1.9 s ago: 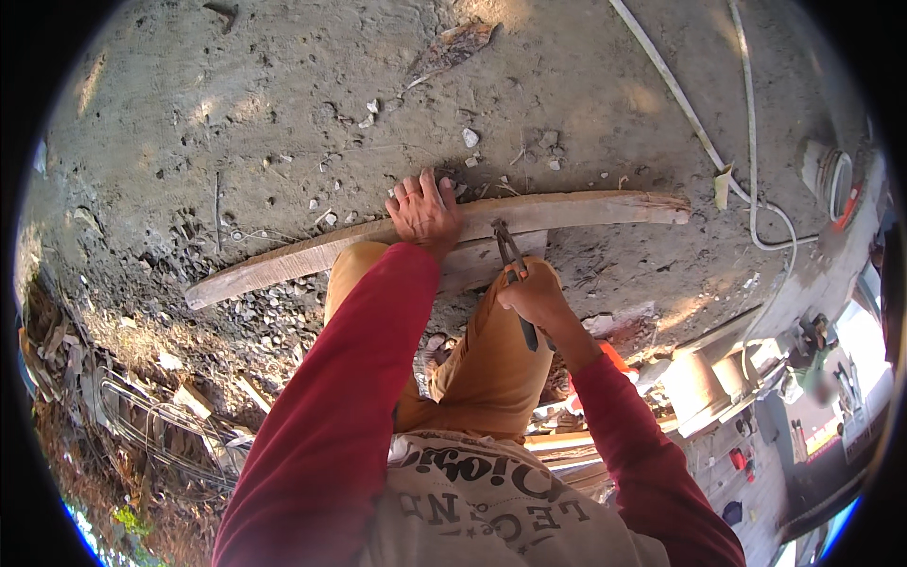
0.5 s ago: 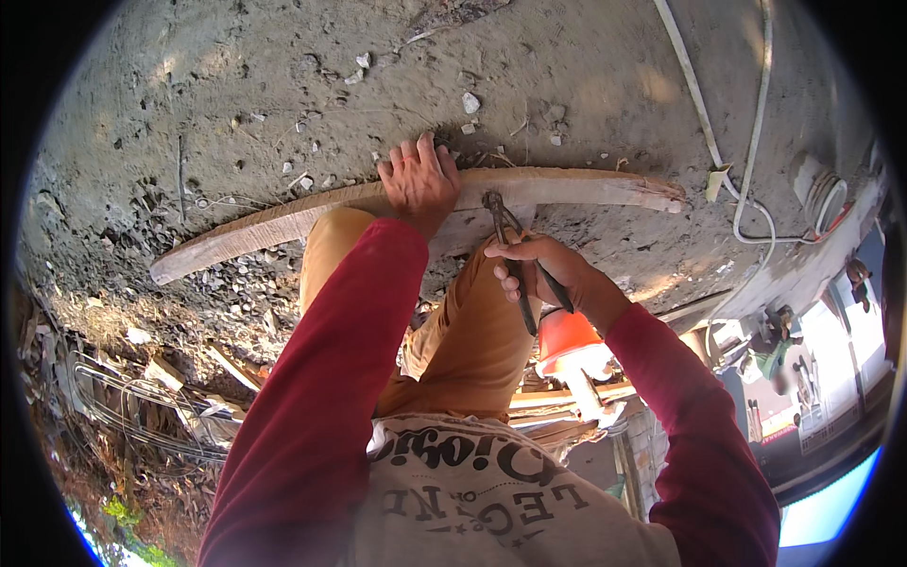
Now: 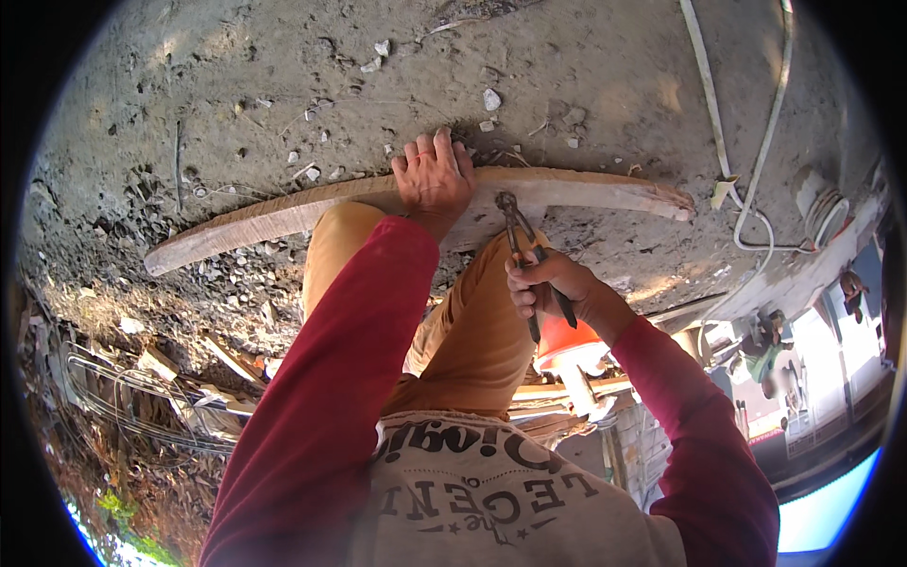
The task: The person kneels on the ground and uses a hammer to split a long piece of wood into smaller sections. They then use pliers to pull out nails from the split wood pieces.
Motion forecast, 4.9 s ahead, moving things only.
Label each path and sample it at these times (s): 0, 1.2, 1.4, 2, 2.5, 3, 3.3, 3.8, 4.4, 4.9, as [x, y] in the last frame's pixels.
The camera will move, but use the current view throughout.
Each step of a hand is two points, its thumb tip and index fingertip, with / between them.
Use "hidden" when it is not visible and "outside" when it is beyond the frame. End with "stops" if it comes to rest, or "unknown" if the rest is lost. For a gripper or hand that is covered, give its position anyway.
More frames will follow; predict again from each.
metal pincer pliers with black and orange handles: [526, 255] [499, 260] [494, 260] [483, 257] [501, 272] [520, 247] [501, 263] [503, 259] [512, 262] [516, 263]
right hand: [513, 280]/[517, 269] [472, 280]/[482, 269] [465, 281]/[478, 268] [456, 276]/[466, 267] [478, 280]/[492, 275] [507, 262]/[517, 265] [492, 285]/[494, 267] [493, 284]/[495, 277] [502, 280]/[499, 267] [509, 286]/[505, 272]

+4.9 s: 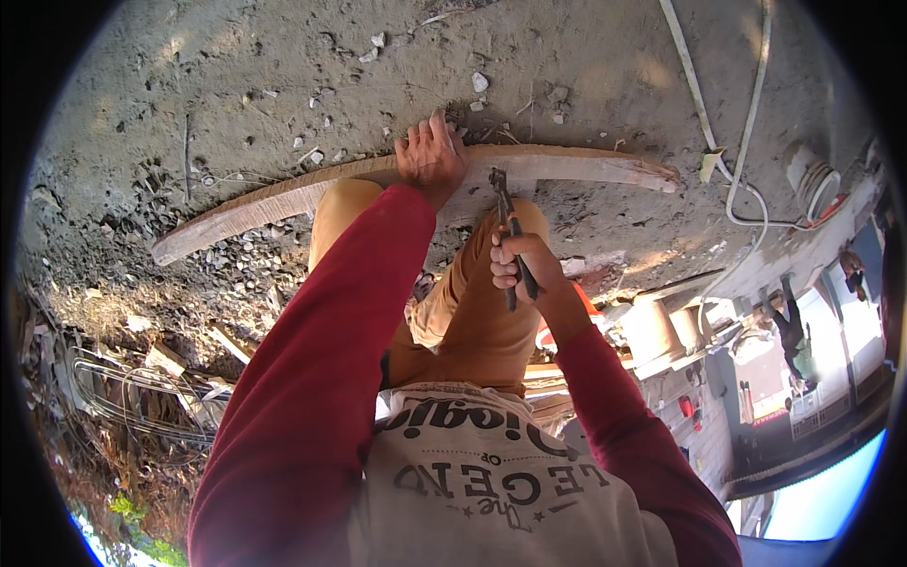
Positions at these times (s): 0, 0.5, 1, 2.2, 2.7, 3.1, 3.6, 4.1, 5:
right hand: [505, 253]/[501, 240] [518, 253]/[525, 233] [521, 256]/[534, 232] [506, 262]/[514, 251] [522, 259]/[533, 236] [520, 264]/[533, 239] [513, 243]/[510, 244] [509, 246]/[506, 235] [515, 274]/[518, 252]

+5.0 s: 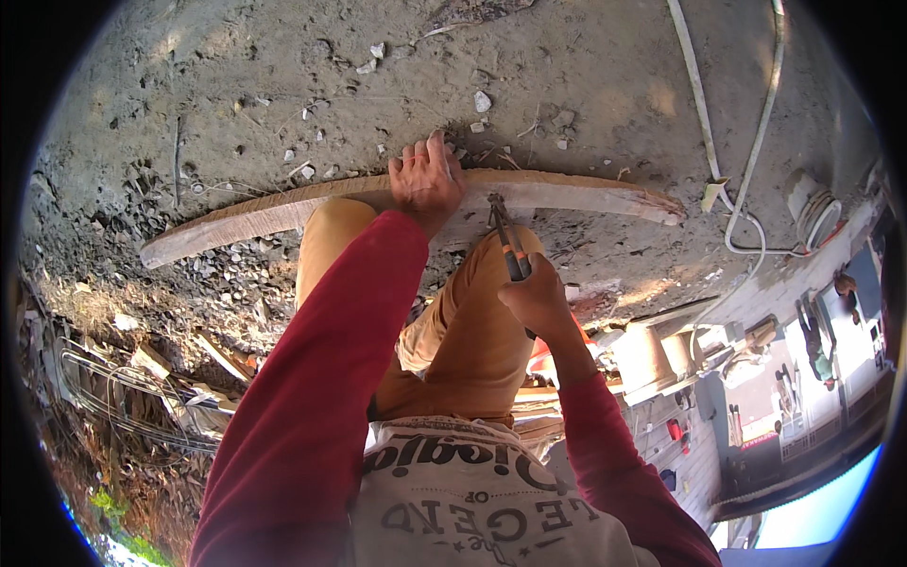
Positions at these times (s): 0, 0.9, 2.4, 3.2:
metal pincer pliers with black and orange handles: [514, 255] [578, 284] hidden hidden
long wooden plank: [452, 189] [452, 189] [452, 189] [374, 195]
left hand: [448, 151]/[439, 132] [445, 122]/[423, 112] [271, 262]/[267, 262] [235, 209]/[219, 178]
right hand: [507, 307]/[512, 283] [568, 303]/[576, 279] [506, 306]/[508, 301] [470, 293]/[486, 289]

